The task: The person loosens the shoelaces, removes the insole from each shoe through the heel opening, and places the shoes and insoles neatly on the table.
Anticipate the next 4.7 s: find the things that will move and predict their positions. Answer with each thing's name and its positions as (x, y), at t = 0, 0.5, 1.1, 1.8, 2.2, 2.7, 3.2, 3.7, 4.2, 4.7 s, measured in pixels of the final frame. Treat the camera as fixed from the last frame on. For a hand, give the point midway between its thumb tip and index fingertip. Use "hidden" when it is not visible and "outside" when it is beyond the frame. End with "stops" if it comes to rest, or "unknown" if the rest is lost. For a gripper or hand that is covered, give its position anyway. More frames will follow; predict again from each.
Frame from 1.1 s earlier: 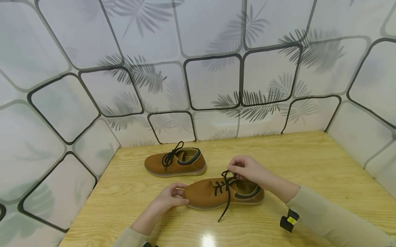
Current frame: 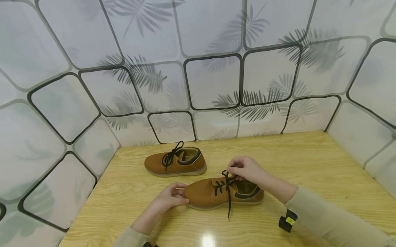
black shoelace: (227, 182) (227, 181) (227, 183) (228, 178) (227, 177) (226, 178) (227, 176) (228, 175) (230, 173) (232, 173)
right hand: (226, 170) (226, 169) (225, 179) (229, 166) (228, 167) (223, 170) (228, 163) (232, 160) (237, 156) (239, 154)

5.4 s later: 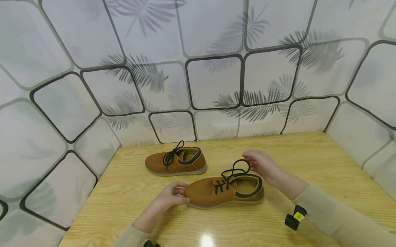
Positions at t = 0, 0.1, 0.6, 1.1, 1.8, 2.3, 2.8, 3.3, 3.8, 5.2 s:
right hand: (241, 155) (242, 154) (243, 154) (243, 151) (237, 165) (239, 174) (241, 179) (242, 183) (241, 189) (242, 188)

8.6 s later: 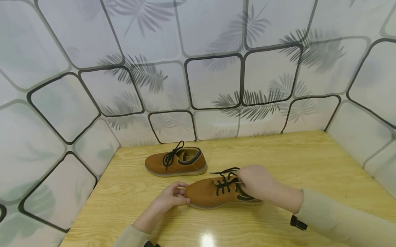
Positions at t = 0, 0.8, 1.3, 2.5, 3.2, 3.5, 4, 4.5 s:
right hand: (244, 184) (239, 177) (242, 176) (255, 181) (254, 179) (253, 182) (256, 186) (255, 190)

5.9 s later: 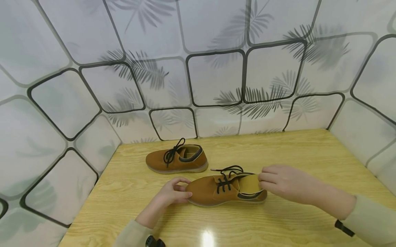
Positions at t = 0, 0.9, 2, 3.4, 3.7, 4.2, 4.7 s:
tan insole: (249, 184) (250, 182) (253, 180) (260, 178) (261, 177) (265, 175) (268, 174)
right hand: (262, 183) (267, 180) (272, 176) (284, 174) (287, 173) (293, 172) (299, 170)

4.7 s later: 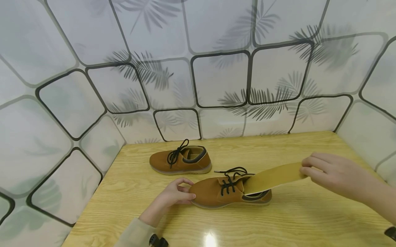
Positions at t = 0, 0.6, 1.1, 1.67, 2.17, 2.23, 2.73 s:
tan insole: (273, 176) (278, 173) (281, 170) (289, 166) (298, 159) (300, 157) (320, 154)
right hand: (306, 173) (312, 168) (315, 166) (324, 161) (340, 153) (341, 152) (357, 146)

